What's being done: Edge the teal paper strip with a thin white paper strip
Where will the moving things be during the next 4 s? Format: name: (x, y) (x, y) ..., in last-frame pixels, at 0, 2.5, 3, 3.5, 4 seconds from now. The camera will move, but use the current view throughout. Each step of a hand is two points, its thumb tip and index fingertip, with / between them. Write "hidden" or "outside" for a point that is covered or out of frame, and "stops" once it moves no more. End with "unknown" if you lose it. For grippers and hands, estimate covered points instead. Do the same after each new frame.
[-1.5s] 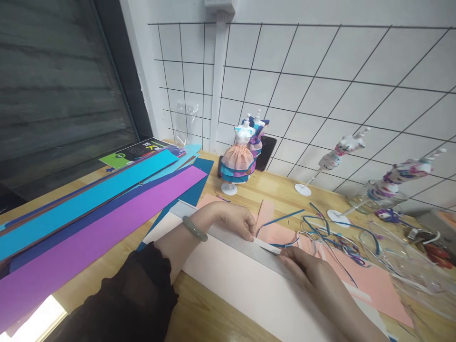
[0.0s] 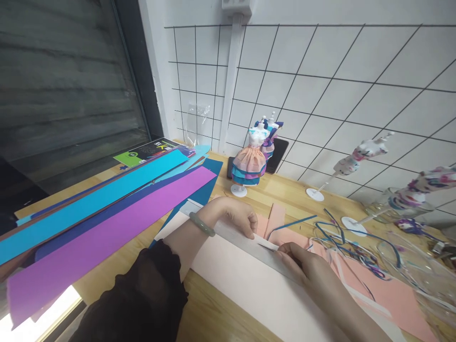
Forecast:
small thread snips: (278, 252) (359, 326) (359, 305) (352, 308) (330, 300)
wide pale pinkish-white sheet: (249, 280) (301, 324) (299, 320) stops
thin white paper strip: (269, 244) (355, 284) (353, 278) stops
left hand: (252, 239)/(251, 237) (303, 286)/(296, 285) (301, 281)/(295, 279) (300, 279)/(296, 280) (303, 284)/(296, 282)
right hand: (279, 253)/(280, 263) (364, 341)/(352, 326) (370, 322)/(363, 324) (364, 323)/(372, 338) (337, 306)/(345, 319)

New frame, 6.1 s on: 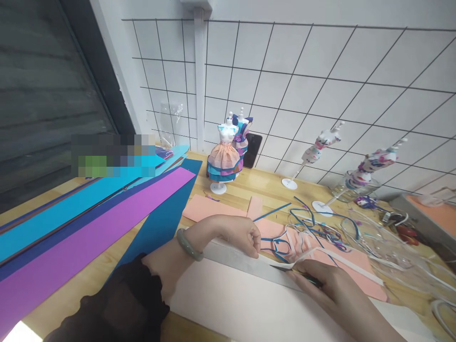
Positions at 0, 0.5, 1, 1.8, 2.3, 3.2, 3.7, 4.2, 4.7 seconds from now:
small thread snips: (294, 273) (284, 268) (284, 268) (281, 266) (277, 265) (270, 258) (266, 255) stops
wide pale pinkish-white sheet: (262, 296) (260, 295) (259, 297) (258, 297) (257, 298) (253, 294) (251, 291) stops
thin white paper strip: (305, 254) (301, 251) (301, 251) (298, 250) (298, 250) (293, 246) stops
left hand: (256, 259)/(257, 257) (256, 258)/(257, 255) (259, 259)/(260, 258) (260, 257)/(260, 260) (261, 257)/(261, 260) (244, 250)/(245, 252) (242, 249)/(243, 250) (241, 248)/(243, 250) (235, 245)/(237, 246)
right hand: (293, 272)/(301, 290) (281, 269)/(285, 282) (282, 268)/(287, 281) (276, 265)/(281, 280) (275, 264)/(277, 278) (267, 259)/(269, 271) (262, 257)/(263, 268) stops

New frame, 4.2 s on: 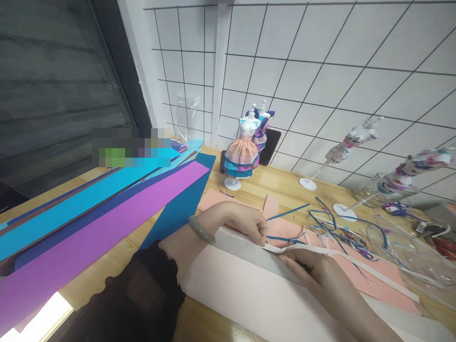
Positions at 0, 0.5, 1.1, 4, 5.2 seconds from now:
small thread snips: (285, 255) (285, 255) (276, 251) hidden (311, 292)
wide pale pinkish-white sheet: (269, 290) (268, 289) (266, 290) (309, 336) (299, 316)
thin white paper strip: (311, 248) (310, 249) (309, 246) (335, 270) (336, 259)
left hand: (259, 245)/(261, 247) (253, 242)/(254, 243) (253, 242)/(253, 243) (268, 315)/(268, 296) (261, 276)/(265, 282)
right hand: (284, 257)/(280, 268) (284, 257)/(282, 268) (272, 251)/(271, 261) unknown

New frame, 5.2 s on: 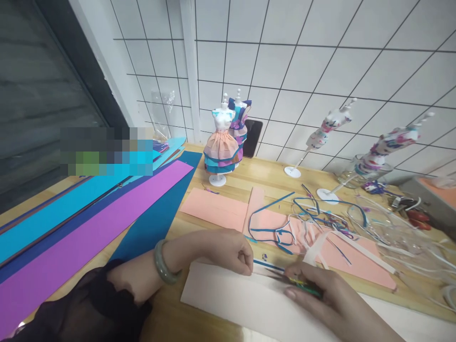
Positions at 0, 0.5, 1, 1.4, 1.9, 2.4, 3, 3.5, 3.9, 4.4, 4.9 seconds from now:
small thread snips: (294, 282) (283, 288) (273, 274) (270, 275) (266, 274) (264, 273) (264, 273) (263, 272) (263, 272) (265, 271) (270, 273)
wide pale pinkish-white sheet: (281, 309) (278, 310) (270, 304) (268, 305) (263, 307) (261, 306) (261, 306) (260, 305) (259, 305) stops
thin white paper strip: (316, 247) (311, 248) (306, 243) (305, 243) (305, 242) (303, 242) stops
left hand: (245, 273)/(250, 278) (248, 275)/(252, 273) (240, 266)/(256, 262) (240, 264)/(256, 259) (242, 266)/(257, 257) (242, 265)/(257, 256) (242, 264)/(257, 256) (242, 264)/(257, 257) (227, 260)/(243, 253) (226, 259)/(242, 252) (225, 256)/(239, 254)
right hand: (286, 289)/(284, 289) (289, 294)/(289, 301) (278, 280)/(278, 282) (275, 279)/(273, 279) (268, 278)/(268, 277) (264, 276)/(272, 286) (265, 276)/(272, 287) (265, 276)/(270, 288) (265, 275)/(271, 288) (267, 274)/(271, 286) (270, 276)/(273, 283)

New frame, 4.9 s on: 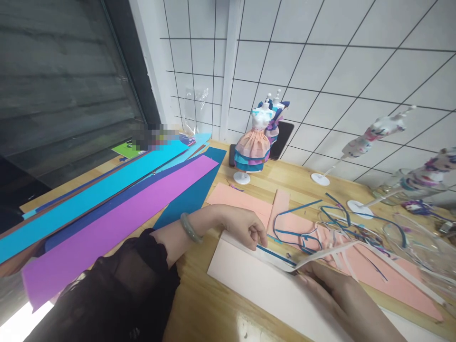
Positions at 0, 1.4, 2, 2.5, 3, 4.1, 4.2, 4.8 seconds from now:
small thread snips: (297, 273) (282, 268) (281, 267) (280, 265) (279, 264) (264, 257) stops
wide pale pinkish-white sheet: (284, 299) (278, 300) (278, 301) (278, 300) (275, 297) (268, 293) stops
thin white paper strip: (335, 249) (327, 250) (326, 249) (327, 249) (323, 248) (314, 250) stops
left hand: (253, 249)/(265, 249) (255, 253)/(257, 253) (256, 252)/(257, 253) (256, 252)/(258, 252) (249, 248)/(252, 247) stops
right hand: (299, 276)/(299, 283) (277, 271)/(280, 280) (277, 269)/(277, 273) (279, 269)/(278, 274) (279, 269)/(290, 286) (262, 258)/(256, 262) (262, 258)/(258, 264) (262, 257)/(260, 266)

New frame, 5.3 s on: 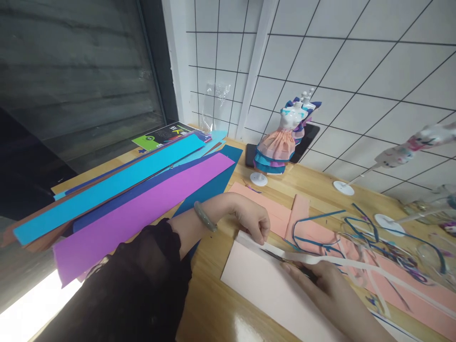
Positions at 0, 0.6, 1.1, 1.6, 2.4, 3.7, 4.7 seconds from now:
small thread snips: (284, 260) (277, 256) (277, 257) (277, 256) (270, 251) (262, 245) (261, 246)
wide pale pinkish-white sheet: (285, 301) (282, 301) (282, 302) (283, 303) (279, 299) (276, 299) (273, 301)
thin white paper strip: (341, 261) (337, 259) (337, 260) (338, 261) (333, 262) (329, 279) (323, 286)
left hand: (261, 246)/(260, 245) (260, 245)/(261, 244) (260, 245)/(260, 244) (259, 243)/(259, 243) (259, 243)/(258, 242) (259, 244)/(259, 242) (250, 238)/(250, 233)
right hand: (285, 266)/(280, 273) (278, 261)/(273, 268) (277, 260)/(274, 268) (277, 260)/(276, 272) (271, 257)/(266, 260) (265, 248)/(262, 256) (263, 249)/(267, 263)

